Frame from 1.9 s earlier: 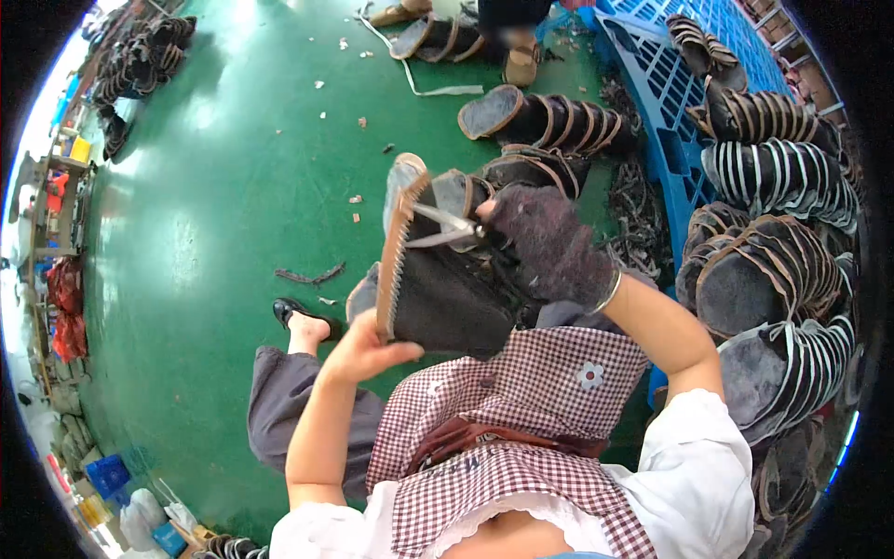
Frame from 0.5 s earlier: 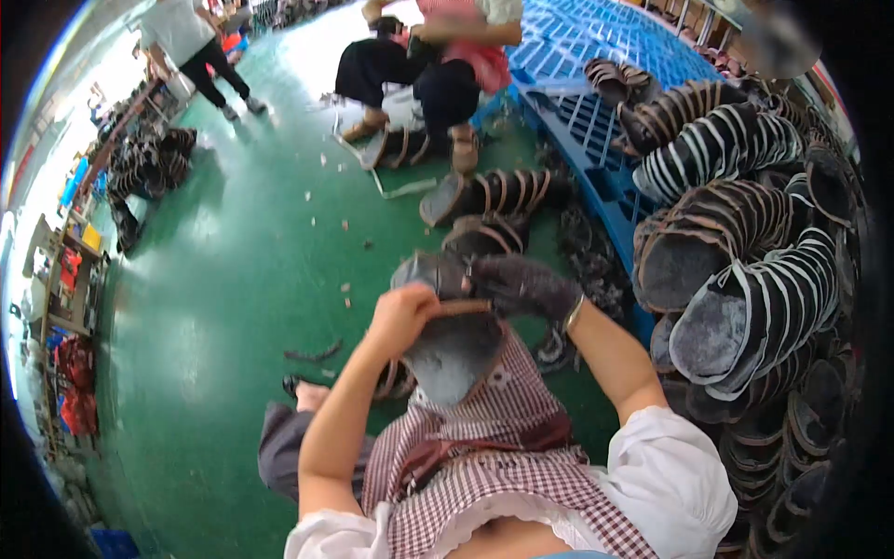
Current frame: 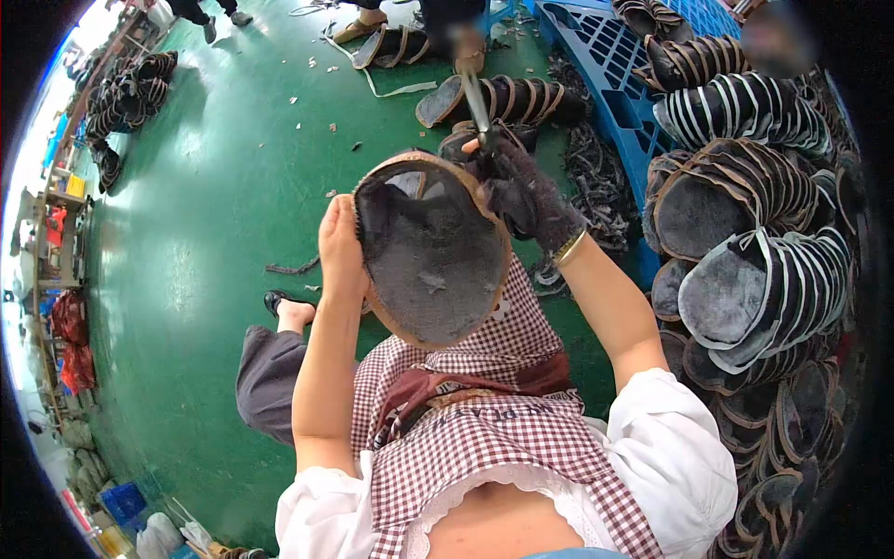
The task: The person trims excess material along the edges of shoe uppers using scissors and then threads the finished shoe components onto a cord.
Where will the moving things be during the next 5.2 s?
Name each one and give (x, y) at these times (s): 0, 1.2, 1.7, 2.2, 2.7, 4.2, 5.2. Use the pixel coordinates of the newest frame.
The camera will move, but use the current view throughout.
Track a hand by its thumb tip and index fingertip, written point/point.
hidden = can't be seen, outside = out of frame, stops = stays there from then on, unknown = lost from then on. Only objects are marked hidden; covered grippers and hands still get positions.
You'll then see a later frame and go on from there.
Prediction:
black-handled scissors: (485, 133) (411, 182) (374, 195) (335, 182) (284, 210) (328, 250) (354, 138)
black fur-lined shoe upper: (430, 252) (334, 287) (343, 322) (328, 328) (351, 334) (328, 275) (312, 220)
left hand: (344, 198)/(363, 199) (232, 284)/(255, 256) (241, 293)/(252, 293) (228, 292)/(244, 293) (270, 279)/(286, 292) (259, 243)/(271, 249) (276, 293)/(293, 277)
right hand: (481, 187)/(471, 157) (440, 193)/(427, 155) (415, 205)/(396, 174) (362, 221)/(347, 169) (327, 223)/(298, 196) (365, 233)/(325, 224) (364, 136)/(359, 124)

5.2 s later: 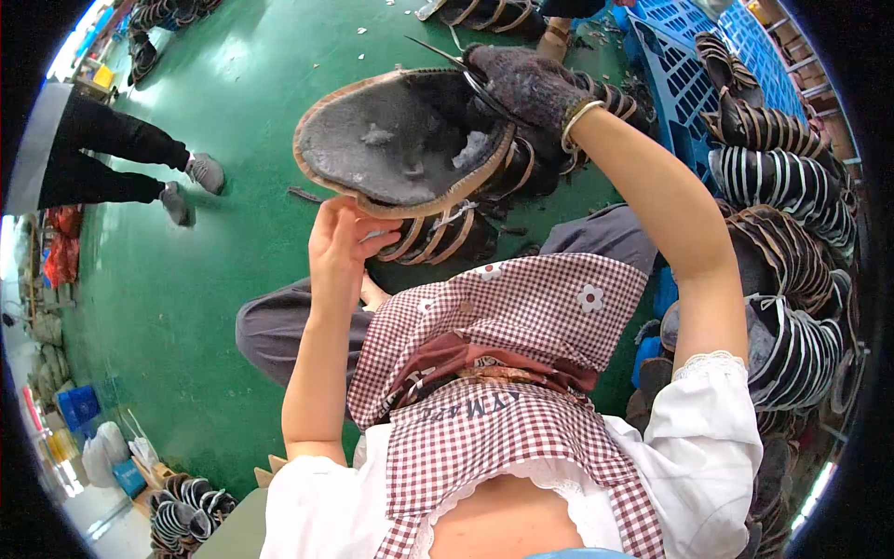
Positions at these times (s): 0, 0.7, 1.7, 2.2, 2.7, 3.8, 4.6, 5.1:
black-handled scissors: (472, 75) (473, 183) (443, 197) (438, 203) (436, 206) (425, 207) (459, 230) (469, 215)
black fur-lined shoe upper: (405, 143) (354, 170) (359, 172) (367, 186) (375, 173) (346, 162) (428, 229) (413, 178)
left hand: (341, 211)/(362, 199) (301, 203)/(308, 166) (357, 211)/(373, 183) (318, 180)/(345, 165) (303, 176)/(338, 153) (395, 226)/(402, 210) (389, 194)/(400, 197) (373, 205)/(386, 186)
right hand: (485, 77)/(480, 64) (487, 220)/(475, 157) (459, 259)/(454, 183) (446, 263)/(455, 199) (450, 255)/(452, 195) (445, 259)/(442, 197) (478, 263)/(479, 225) (488, 250)/(487, 208)

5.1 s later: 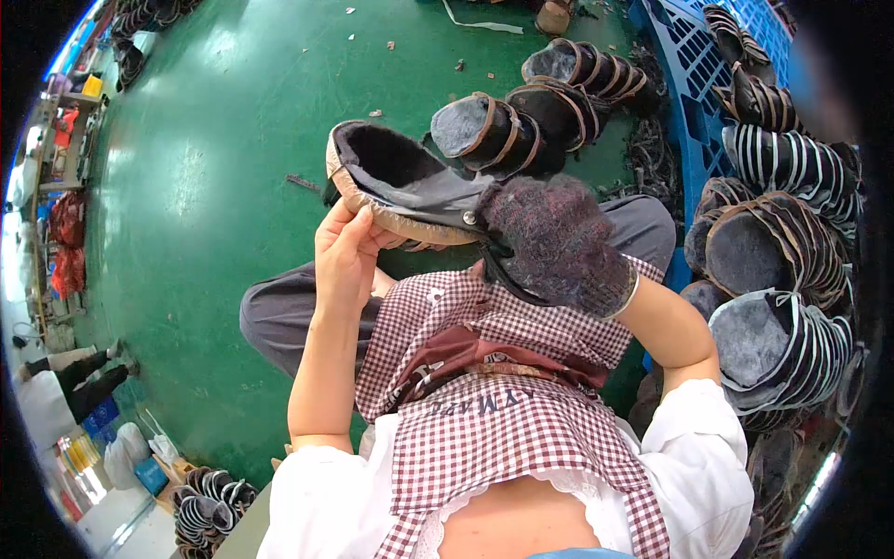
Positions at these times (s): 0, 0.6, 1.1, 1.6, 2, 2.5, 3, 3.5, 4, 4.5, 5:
black-handled scissors: (471, 219) (512, 136) (534, 84) (477, 226) (515, 150) (478, 113) (525, 145) (583, 143) (640, 144) (633, 129) (626, 114)
black fur-lined shoe upper: (405, 184) (429, 172) (373, 122) (369, 213) (367, 211) (367, 211) (367, 211) (367, 211) (367, 211) (367, 211) hidden
black fur-lined shoe upper: (468, 129) (468, 129) (468, 129) (468, 129) (463, 119) (433, 157) (388, 206) (449, 279) (535, 263) (545, 239) (524, 232)
left hand: (364, 212)/(377, 190) (368, 254)/(375, 238) (337, 179)/(331, 171) (384, 196)/(377, 198) (493, 134)/(482, 120) (419, 207)/(427, 182) (420, 268)/(416, 231) (408, 190)/(442, 184) (549, 179)/(542, 167) (496, 179)/(485, 173) (431, 126)/(452, 140)
right hand: (493, 257)/(491, 211) (489, 190)/(487, 149) (517, 94)/(506, 90) (477, 232)/(483, 218) (508, 159)/(521, 141) (498, 130)/(488, 100) (510, 170)/(509, 118) (540, 234)/(522, 196) (626, 199)/(636, 146) (626, 200)/(622, 162) (624, 162)/(602, 129)

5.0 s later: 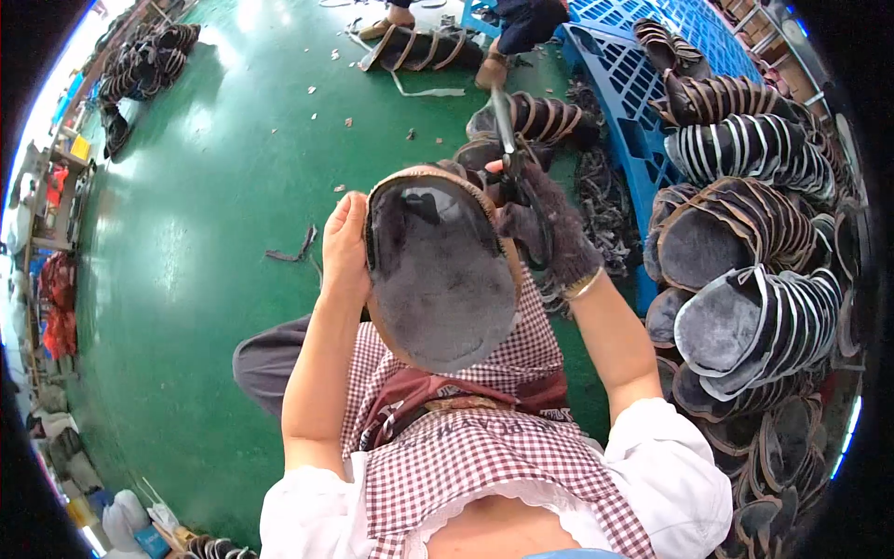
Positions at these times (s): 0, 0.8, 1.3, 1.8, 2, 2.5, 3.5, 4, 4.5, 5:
black-handled scissors: (510, 151) (480, 231) (399, 252) (395, 191) (358, 216) (364, 248) (385, 147) (373, 265) (375, 269) (376, 275)
black fur-lined shoe upper: (440, 268) (371, 292) (365, 363) (366, 350) (365, 333) (340, 282) (311, 224) (293, 251) (298, 266) (316, 273)
left hand: (358, 196)/(375, 204) (297, 248)/(322, 232) (325, 277)/(363, 270) (327, 257)/(357, 249) (334, 242)/(358, 241) (291, 270)/(315, 262) (277, 267)/(280, 245) (264, 282)/(269, 256) (310, 285)/(322, 265) (267, 244)/(291, 240)
right hand: (512, 192)/(495, 169) (489, 261)/(480, 219) (431, 214)/(398, 206) (428, 213)/(406, 185) (400, 221)/(375, 192) (399, 257)/(375, 215) (402, 168)/(397, 145) (404, 292)/(370, 241) (384, 317)/(382, 259) (384, 329)/(388, 271)

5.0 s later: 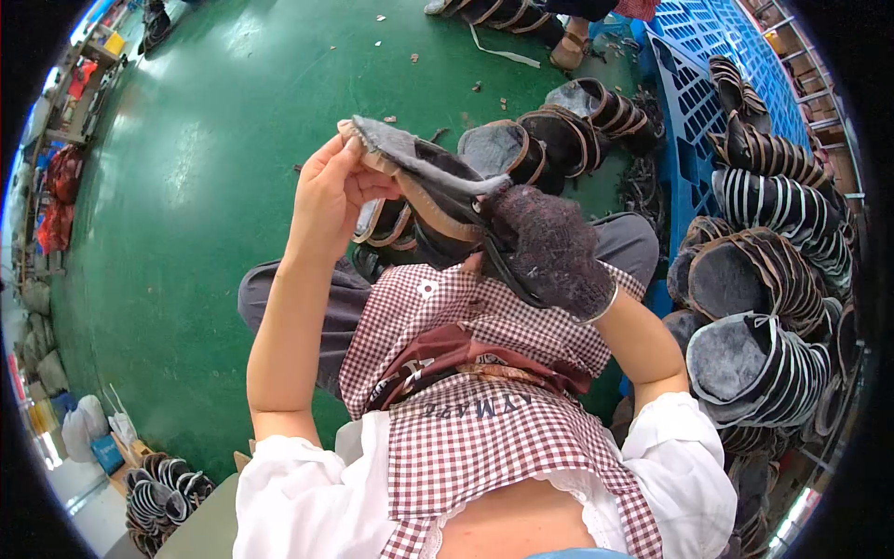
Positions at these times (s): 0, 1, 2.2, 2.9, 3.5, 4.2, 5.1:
black-handled scissors: (478, 208) (477, 213) (499, 189) (521, 133) (507, 100) (545, 179) (626, 166)
black fur-lined shoe upper: (426, 184) (410, 157) (433, 158) (315, 176) (362, 202) stops
black fur-lined shoe upper: (496, 150) (496, 150) (496, 150) (491, 151) (427, 122) (471, 225) (583, 235)
left hand: (354, 139)/(383, 144) (426, 217)/(436, 208) (389, 226)/(403, 230) (355, 172)/(346, 180) (488, 158)/(476, 129) (454, 312)/(470, 274) (558, 192)/(573, 186)
right hand: (473, 269)/(489, 208) (481, 266)/(493, 212) (475, 185)/(481, 176) (519, 137)/(527, 129) (509, 121)/(511, 113) (545, 201)/(551, 152) (625, 200)/(631, 164)

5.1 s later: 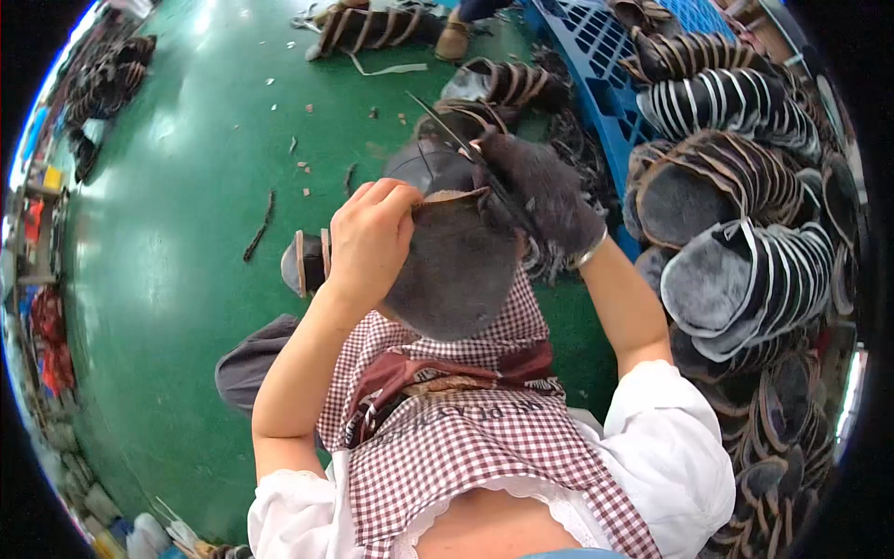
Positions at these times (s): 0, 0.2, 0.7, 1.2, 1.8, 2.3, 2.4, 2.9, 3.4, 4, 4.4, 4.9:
black-handled scissors: (472, 154) (485, 178) (488, 150) (488, 163) (402, 185) (393, 181) (384, 176) (372, 202) (333, 226) (299, 262) (261, 191) (351, 117)
black fur-lined shoe upper: (447, 245) (452, 246) (434, 252) (368, 267) (340, 291) (339, 306) (333, 309) (331, 350) (297, 370) (317, 350) (310, 304) (302, 216)
left hand: (406, 215)/(416, 203) (425, 247)/(432, 239) (355, 212)/(368, 219) (246, 236)/(277, 207) (205, 297)/(235, 260) (210, 288)/(236, 264) (206, 287)/(231, 268) (226, 270)/(252, 281) (231, 271)/(253, 291) (271, 233)/(293, 248) (252, 199)/(275, 203) (246, 286)/(250, 257)
right hand: (485, 187)/(477, 149) (497, 207)/(482, 172) (486, 206)/(477, 156) (479, 243)/(445, 184) (444, 191)/(419, 151) (429, 185)/(390, 141) (431, 185)/(385, 142) (419, 179)/(362, 152) (377, 180)/(316, 187) (342, 207)/(282, 208) (298, 204)/(262, 163) (360, 145)/(357, 105)

